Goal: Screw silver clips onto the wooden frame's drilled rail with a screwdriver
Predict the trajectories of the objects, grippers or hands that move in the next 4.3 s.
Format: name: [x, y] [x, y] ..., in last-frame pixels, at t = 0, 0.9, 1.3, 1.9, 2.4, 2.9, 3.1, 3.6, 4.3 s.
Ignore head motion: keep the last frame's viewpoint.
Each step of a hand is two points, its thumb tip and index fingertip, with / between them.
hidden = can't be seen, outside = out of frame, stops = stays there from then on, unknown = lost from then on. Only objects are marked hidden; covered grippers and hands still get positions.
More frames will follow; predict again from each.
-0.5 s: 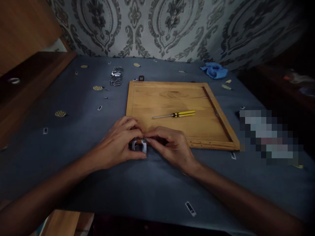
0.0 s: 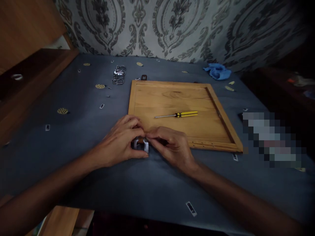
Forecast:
yellow and black screwdriver: [178, 115] [178, 115] [178, 115] [178, 115] [178, 115] [178, 115] [178, 115] [186, 109] [180, 117]
left hand: [149, 156]/[144, 143] [149, 155]/[146, 142] [148, 155]/[146, 141] [145, 156]/[148, 120] [144, 153]/[148, 122] [142, 151]/[143, 120] [142, 151]/[143, 121] [143, 153]/[145, 126] [145, 153]/[146, 127]
right hand: [149, 137]/[146, 140] [154, 146]/[147, 143] [153, 146]/[147, 145] [152, 146]/[147, 145] [153, 146]/[147, 145] [156, 144]/[150, 142] [184, 118]/[177, 108] [197, 108]/[196, 105] [209, 96]/[199, 104]

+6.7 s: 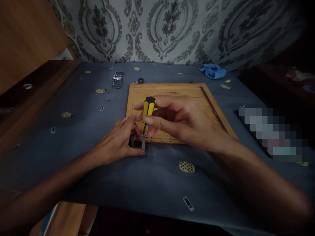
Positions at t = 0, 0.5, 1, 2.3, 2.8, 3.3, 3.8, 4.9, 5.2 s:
yellow and black screwdriver: [147, 115] [168, 104] [156, 111] [176, 105] [161, 114] [158, 116] [151, 117] [155, 112] [153, 114]
right hand: [137, 127]/[146, 120] [146, 102]/[176, 105] [138, 114]/[165, 113] [156, 101]/[175, 108] [145, 115]/[162, 117] [142, 122]/[161, 122] [144, 128]/[152, 129] [137, 120]/[158, 115] [141, 124]/[145, 117]

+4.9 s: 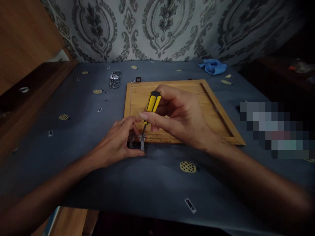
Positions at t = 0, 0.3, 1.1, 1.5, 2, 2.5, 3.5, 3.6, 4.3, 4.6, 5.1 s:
yellow and black screwdriver: [150, 111] [148, 114] [149, 117] [154, 110] [151, 113] [150, 113] [150, 113] [151, 112] [167, 98] [153, 110] [152, 111]
right hand: [132, 120]/[155, 114] [136, 125]/[141, 117] [136, 128]/[149, 123] [135, 118]/[158, 115] [136, 123]/[146, 113] [132, 123]/[158, 118] [137, 116]/[157, 118] [137, 116]/[155, 118] [138, 103]/[168, 109] [132, 113]/[161, 115] [134, 113]/[157, 116]

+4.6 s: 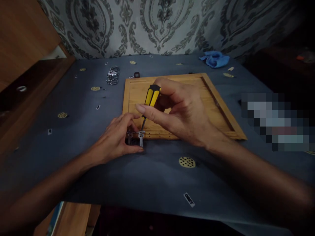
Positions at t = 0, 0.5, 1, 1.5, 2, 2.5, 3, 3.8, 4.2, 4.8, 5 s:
yellow and black screwdriver: [149, 105] [149, 106] [151, 108] [153, 111] [153, 110] [153, 111] [158, 103] [151, 110] [156, 112] hidden [158, 106]
left hand: [144, 148]/[137, 128] [143, 147]/[137, 128] [142, 147]/[138, 126] [143, 147]/[136, 130] [143, 146]/[136, 130] [142, 146]/[135, 130] [142, 147]/[138, 126] [143, 145]/[137, 129] [143, 147]/[138, 130] [142, 148]/[139, 122] [143, 147]/[138, 127]

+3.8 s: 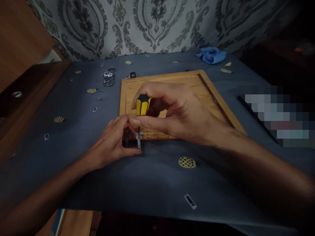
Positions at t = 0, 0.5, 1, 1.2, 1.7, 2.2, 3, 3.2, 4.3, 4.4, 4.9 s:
yellow and black screwdriver: [142, 112] [145, 114] hidden [145, 109] [144, 112] [143, 115] [145, 116] [145, 116] [161, 102] stops
left hand: [140, 147]/[134, 130] [141, 148]/[135, 131] [140, 149]/[136, 123] [141, 149]/[135, 129] [141, 149]/[135, 131] [141, 148]/[134, 128] [140, 147]/[136, 127] [140, 148]/[135, 127] [140, 151]/[138, 121] [140, 152]/[139, 122] [143, 153]/[141, 125]
right hand: [130, 119]/[145, 115] [126, 125]/[153, 119] [127, 102]/[165, 104] [118, 118]/[158, 111] [122, 121]/[151, 116] [137, 122]/[144, 120] unknown

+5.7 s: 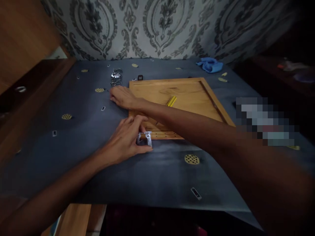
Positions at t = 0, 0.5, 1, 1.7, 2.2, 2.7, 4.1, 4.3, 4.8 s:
small screw: [133, 110] [157, 122] [153, 131] [151, 133] [151, 133] [149, 133] hidden hidden hidden
right hand: [111, 98]/[110, 97] [154, 119]/[157, 124] [154, 131]/[157, 136] [153, 132]/[154, 137] [152, 133]/[154, 137] [150, 131]/[153, 136] [158, 141]/[157, 146] [160, 144]/[155, 145] [164, 144]/[160, 144]

